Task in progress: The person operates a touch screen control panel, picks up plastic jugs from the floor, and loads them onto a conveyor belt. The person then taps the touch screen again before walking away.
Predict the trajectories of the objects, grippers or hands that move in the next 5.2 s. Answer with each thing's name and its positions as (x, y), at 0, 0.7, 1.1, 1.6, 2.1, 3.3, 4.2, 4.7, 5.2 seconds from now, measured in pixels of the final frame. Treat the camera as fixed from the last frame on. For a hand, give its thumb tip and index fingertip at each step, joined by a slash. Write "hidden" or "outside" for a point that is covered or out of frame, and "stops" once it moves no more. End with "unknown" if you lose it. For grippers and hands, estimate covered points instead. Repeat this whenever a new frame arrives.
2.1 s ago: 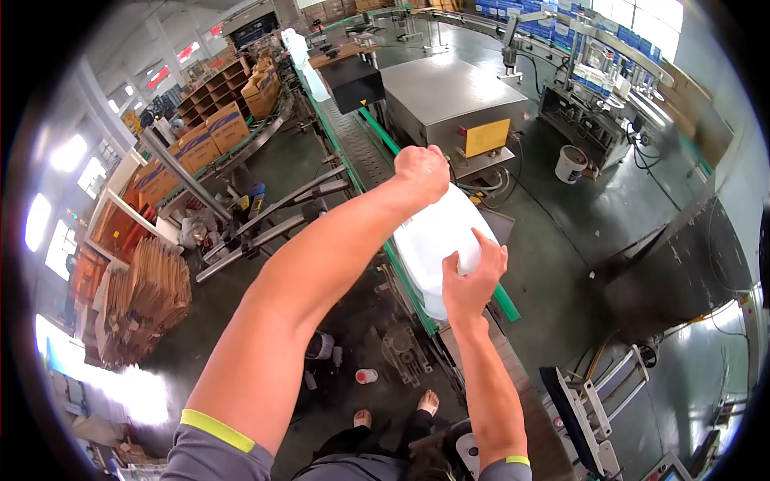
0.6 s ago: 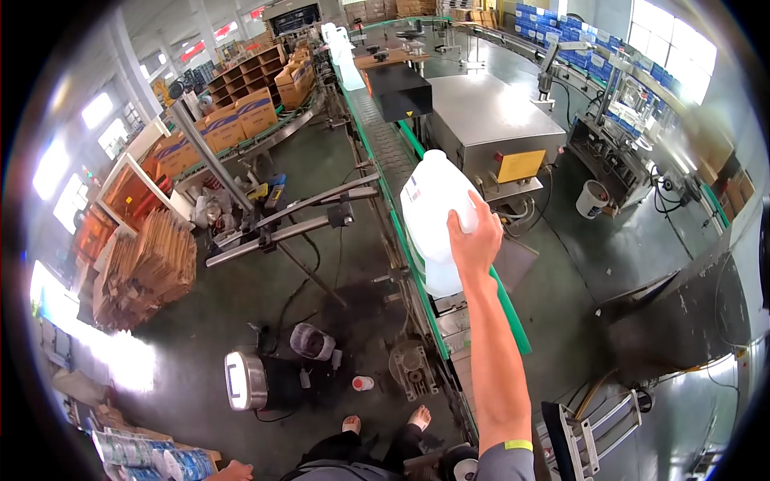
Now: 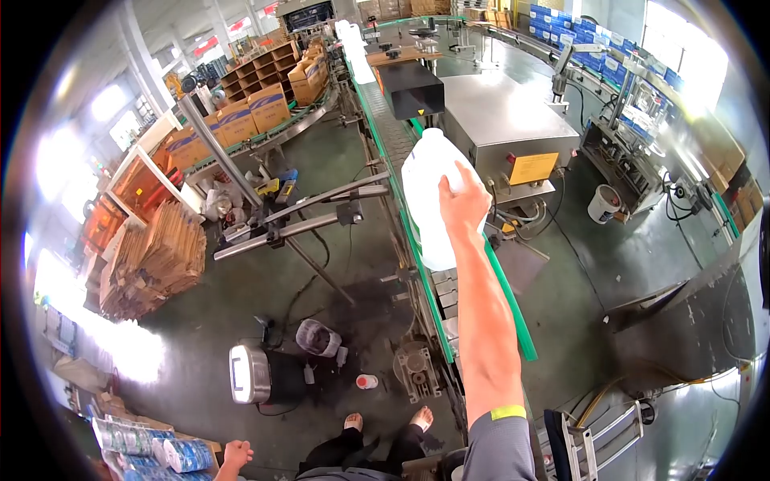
white plastic jug with green label: (438, 196) (434, 191) (369, 94) stops
white plastic jug with green label: hidden hidden hidden hidden outside outside (231, 439) (463, 436) (495, 405)
left hand: (246, 442)/(248, 449) (242, 452)/(246, 458) (250, 427)/(251, 433) (302, 397)/(298, 398) (328, 457)/(325, 451) outside (266, 454)/(256, 380) (448, 431)/(466, 353) (469, 401)/(493, 334)
right hand: (443, 177)/(456, 161) (439, 170)/(453, 156) (373, 261)/(393, 228) outside outside outside (262, 480)/outside (525, 449)/(548, 449) (539, 405)/(559, 405)

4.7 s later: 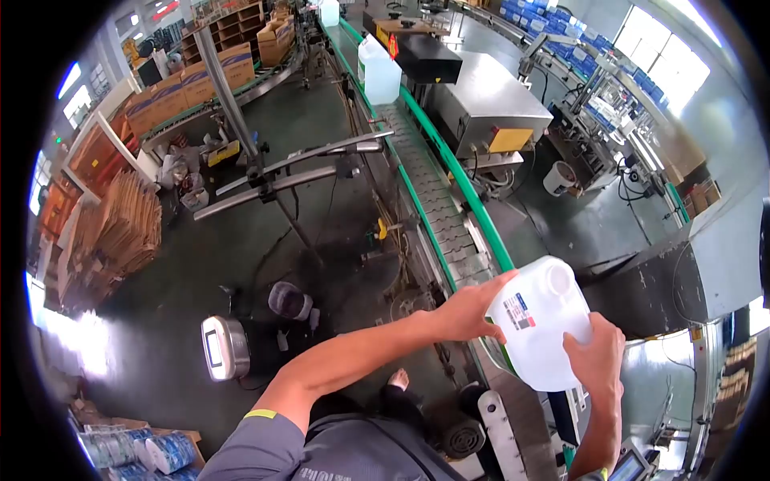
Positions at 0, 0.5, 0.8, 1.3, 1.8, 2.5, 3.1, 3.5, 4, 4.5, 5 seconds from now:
white plastic jug with green label: (541, 323) (537, 312) (529, 300) (510, 263) (494, 244) (473, 217) (447, 178) (435, 164) (427, 156) (384, 78) (384, 78)
left hand: (504, 341)/(517, 269) (502, 321)/(515, 264) (548, 262)/(554, 239) (540, 212)/(531, 205) (513, 188)/(512, 181) (495, 156)/(495, 147) (256, 448)/(247, 442) (266, 476)/(262, 471) (261, 455)/(266, 460) (262, 395)/(262, 403) (286, 351)/(282, 353)
right hand: (571, 337)/(585, 334) (560, 314)/(573, 315) (558, 298)/(566, 284) (541, 273)/(560, 262) (532, 254)/(549, 244) (510, 218)/(526, 209) (487, 170)/(501, 157) (474, 150)/(484, 137) (464, 138)/(476, 126) (428, 237)/(441, 206) outside

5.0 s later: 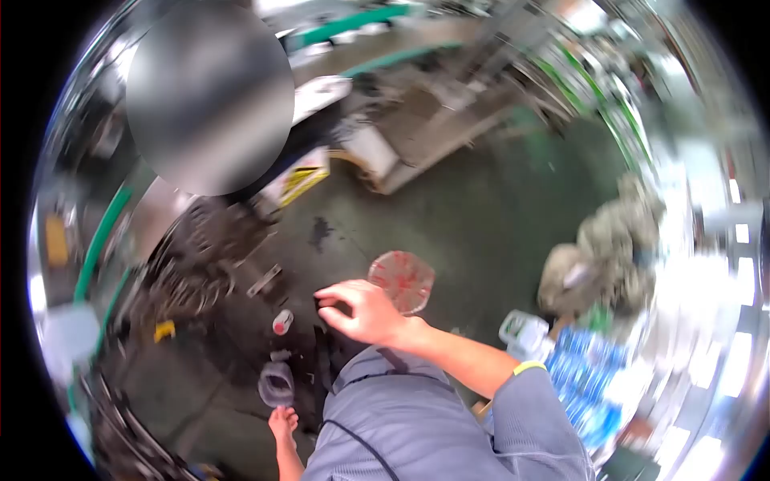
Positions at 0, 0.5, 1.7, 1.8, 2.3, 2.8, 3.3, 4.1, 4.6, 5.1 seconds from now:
white plastic jug with green label: (523, 332) (523, 332) (501, 332) (485, 340) (267, 441) (84, 267) (98, 194) (95, 231) (96, 245) (91, 249)
left hand: (279, 405)/(285, 407) (339, 357)/(337, 360) (458, 378)/(447, 369) (435, 384)/(419, 366) (299, 462)/(246, 472) (113, 323)/(81, 333) (85, 233)/(62, 240) (52, 257)/(54, 258) (45, 259)/(45, 261) (45, 273)/(48, 276)
right hand: (326, 313)/(323, 295) (508, 369)/(506, 369) (504, 344)/(508, 333) (495, 358)/(499, 345) outside/(285, 474) (47, 279)/(45, 257) (73, 172)/(74, 160) (65, 211)/(55, 201) (61, 221)/(59, 209) (59, 239)/(53, 224)

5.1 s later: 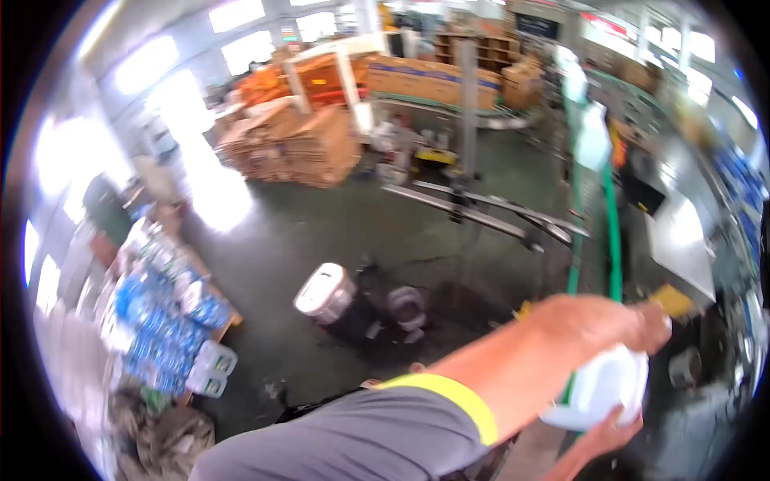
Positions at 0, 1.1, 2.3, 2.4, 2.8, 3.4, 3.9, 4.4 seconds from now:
white plastic jug with green label: (598, 387) (603, 315) (602, 271) (603, 269) (603, 170) stops
left hand: (646, 340)/(642, 337) (324, 350)/(322, 353) (319, 354)/(316, 357) (319, 354)/(316, 356) (355, 334)/(353, 333) (368, 364)/(366, 360) (292, 418)/(296, 414) (233, 390)/(239, 389)
right hand: (622, 407)/(638, 407) (632, 332)/(653, 329) (633, 273)/(655, 276) (629, 273)/(657, 279) (518, 371)/(542, 348) (263, 435)/(264, 435) (205, 354)/(206, 352) (207, 352)/(207, 350)

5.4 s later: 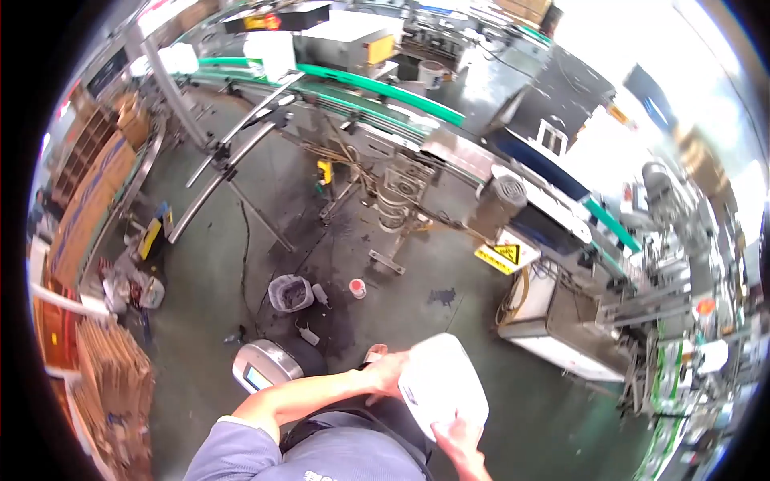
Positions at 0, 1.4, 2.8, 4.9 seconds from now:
white plastic jug with green label: (443, 385) (481, 97) (423, 68) hidden
left hand: (413, 396)/(422, 365) (478, 77)/(454, 54) (412, 34)/(399, 34) unknown
right hand: (436, 422)/(454, 411) (498, 80)/(498, 73) (439, 65)/(443, 54) unknown

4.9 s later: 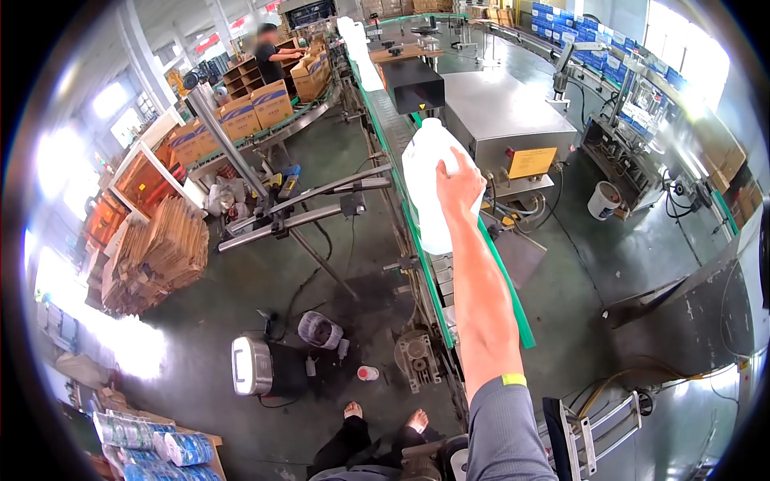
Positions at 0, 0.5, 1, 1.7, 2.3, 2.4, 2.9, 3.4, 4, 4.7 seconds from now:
white plastic jug with green label: hidden hidden hidden outside outside outside outside outside (268, 451) (516, 402)

